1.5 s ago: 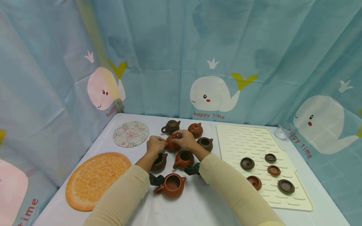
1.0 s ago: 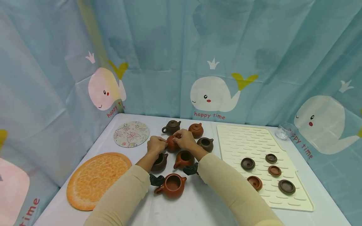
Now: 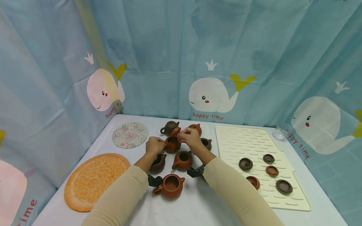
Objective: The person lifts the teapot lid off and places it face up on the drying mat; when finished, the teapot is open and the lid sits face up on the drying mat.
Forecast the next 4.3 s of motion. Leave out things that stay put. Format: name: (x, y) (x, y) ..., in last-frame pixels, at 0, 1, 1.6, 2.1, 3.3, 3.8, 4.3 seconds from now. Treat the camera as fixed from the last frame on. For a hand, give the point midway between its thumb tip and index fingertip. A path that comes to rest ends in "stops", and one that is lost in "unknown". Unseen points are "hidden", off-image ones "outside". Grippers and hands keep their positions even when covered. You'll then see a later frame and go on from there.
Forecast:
red clay teapot lid: (175, 132) (192, 128) (209, 130) (225, 131) (240, 145) (241, 148) (240, 148)
right hand: (175, 135) (189, 128) (205, 131) (221, 132) (237, 146) (238, 148) (237, 148)

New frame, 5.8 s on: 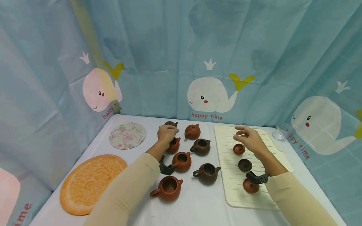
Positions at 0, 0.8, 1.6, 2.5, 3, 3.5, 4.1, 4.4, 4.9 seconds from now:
small red clay teapot lid: (193, 128) (193, 128) (193, 128) (191, 128) (192, 126) (193, 124) (197, 121) (199, 122) (205, 122)
left hand: (174, 129) (183, 131) (183, 134) stops
right hand: (232, 132) (209, 126) (194, 125) (189, 128) (192, 126) (193, 125) (196, 119) (198, 120) (201, 122)

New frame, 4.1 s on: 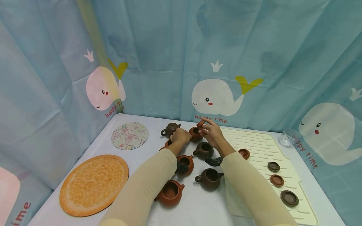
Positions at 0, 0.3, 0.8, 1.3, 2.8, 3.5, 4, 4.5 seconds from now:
small red clay teapot lid: (201, 124) (203, 125) (209, 126) (219, 126) (263, 138) (266, 150) (265, 153) (266, 154)
right hand: (200, 121) (202, 123) (205, 125) (215, 126) (259, 138) (262, 151) stops

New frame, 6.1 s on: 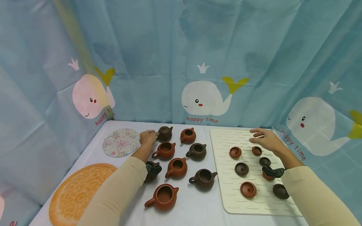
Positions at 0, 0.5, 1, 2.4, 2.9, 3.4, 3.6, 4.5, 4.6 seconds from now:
right hand: (247, 136) (231, 129) (206, 124) (162, 129) (161, 129) (160, 128) (159, 128) (161, 126) (162, 125)

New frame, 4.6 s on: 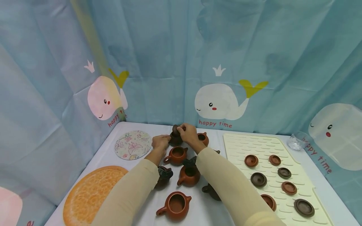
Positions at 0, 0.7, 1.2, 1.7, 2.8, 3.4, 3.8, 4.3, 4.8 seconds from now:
dark brown clay teapot lid: (176, 130) (181, 126) (188, 123) (200, 121) (234, 127) (245, 136) (247, 140) (247, 143) (246, 145)
right hand: (175, 129) (180, 126) (187, 120) (197, 121) (231, 128) (242, 136) (243, 140) (244, 144) (243, 146)

